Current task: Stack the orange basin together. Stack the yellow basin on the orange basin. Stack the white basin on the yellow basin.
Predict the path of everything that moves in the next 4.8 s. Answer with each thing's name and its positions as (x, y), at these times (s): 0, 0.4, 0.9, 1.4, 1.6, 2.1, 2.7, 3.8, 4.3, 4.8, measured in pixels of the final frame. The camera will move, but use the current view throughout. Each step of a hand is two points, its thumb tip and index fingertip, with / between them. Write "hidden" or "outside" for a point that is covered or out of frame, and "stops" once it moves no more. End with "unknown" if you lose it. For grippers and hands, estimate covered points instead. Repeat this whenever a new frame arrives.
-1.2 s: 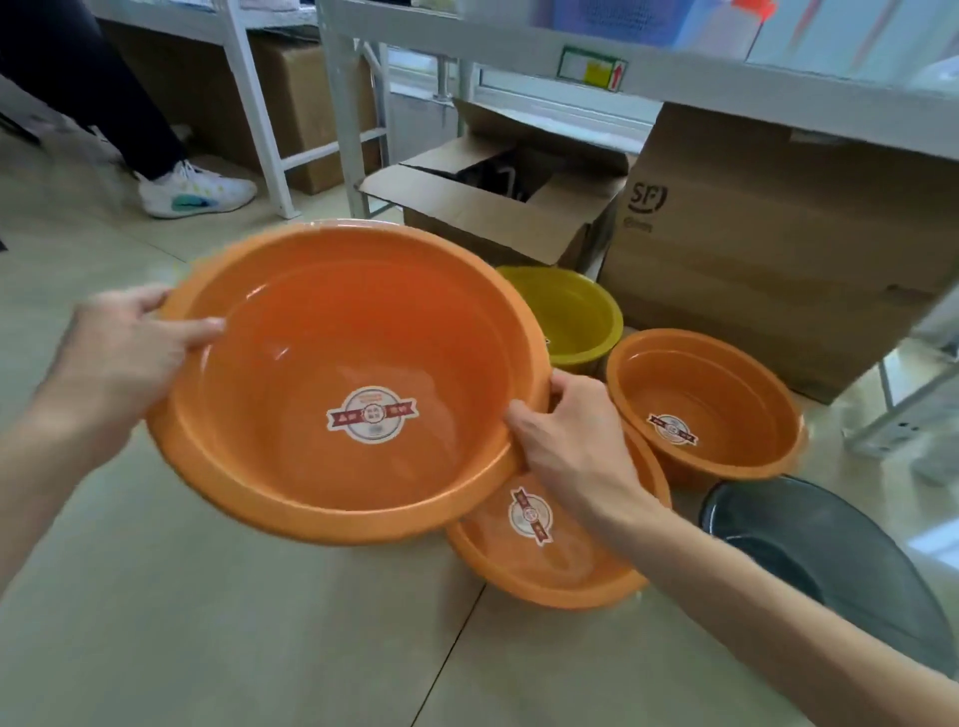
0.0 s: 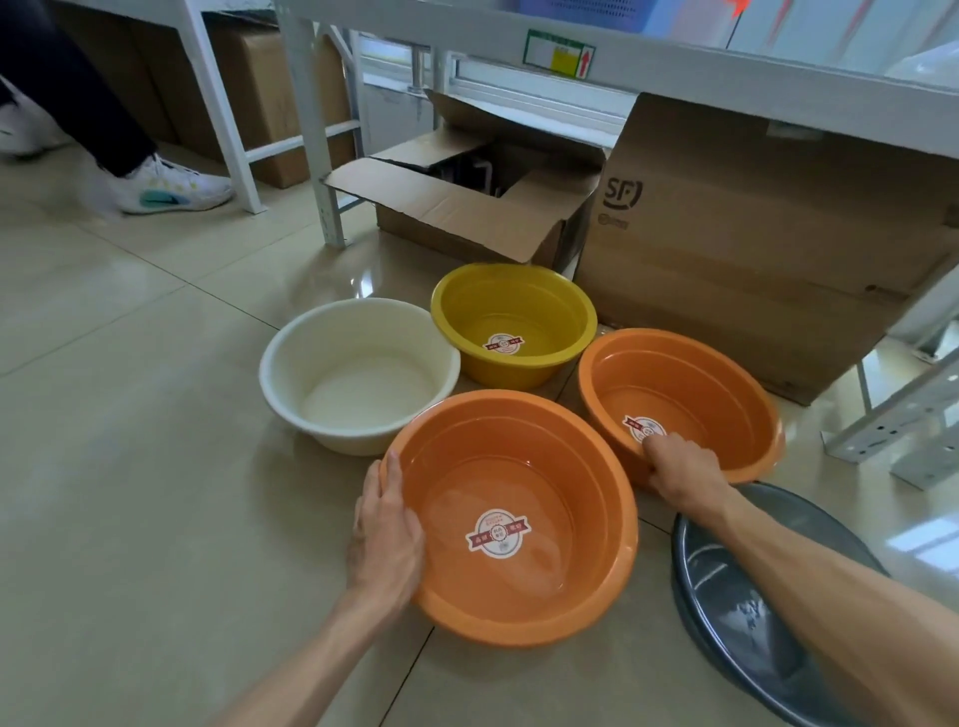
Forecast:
orange plastic basin: (679, 405) (664, 346) (489, 500) (443, 548) (422, 562) (426, 572) (349, 713) hidden hidden hidden
yellow plastic basin: (512, 321) (512, 321) (512, 321) (494, 314) (501, 318) (559, 372) (406, 562) (424, 595) outside outside
white plastic basin: (360, 372) (360, 372) (360, 372) (360, 372) (360, 372) (360, 372) (360, 372) (316, 303) (445, 520) (462, 551)
left hand: (398, 501)/(385, 439) (391, 456)/(417, 451) (355, 411)/(387, 460) (320, 491)/(331, 517) (303, 501)/(312, 527) (304, 502)/(320, 533) (240, 442)/(320, 489) (292, 506)/(321, 521) (291, 528)/(310, 530) (306, 494)/(323, 503)
right hand: (652, 464)/(648, 457) (629, 444)/(616, 417) (395, 625)/(406, 555) (486, 358)/(507, 315) (506, 409)/(519, 363) (556, 426)/(553, 429) (402, 702)/(392, 675) (322, 380)/(312, 378) (540, 693)/(491, 699) (617, 551)/(657, 507)

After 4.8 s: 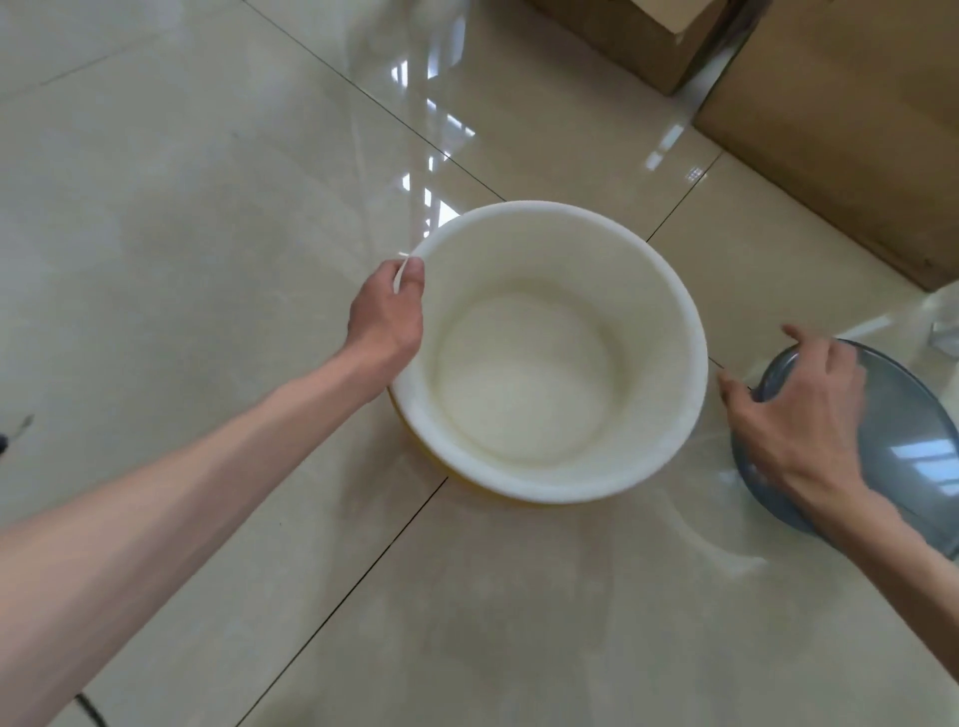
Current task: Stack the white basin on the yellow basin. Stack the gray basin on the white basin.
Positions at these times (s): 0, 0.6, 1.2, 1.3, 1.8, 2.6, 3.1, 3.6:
yellow plastic basin: (487, 492) (469, 484) (449, 475) (454, 475) (469, 486) (539, 407) (571, 355) (572, 355)
white plastic basin: (545, 352) (544, 355) (542, 360) (543, 359) (539, 357) (579, 292) (617, 249) (618, 250)
translucent gray basin: (869, 447) (809, 153) (535, 352) (534, 353) (538, 351) (581, 287) (624, 244) (626, 244)
left hand: (409, 257)/(417, 275) (414, 253)/(434, 279) (438, 256)/(445, 255) (434, 261)/(428, 246) (439, 258)/(423, 240) (503, 202)/(485, 210) (552, 161)/(536, 167) (555, 159)/(538, 167)
right hand: (723, 374)/(780, 341) (742, 322)/(757, 306) (518, 483)/(504, 400) (560, 390)/(571, 340) (695, 307)/(667, 337) (738, 258)/(706, 286) (770, 229)/(742, 258) (772, 240)/(745, 252)

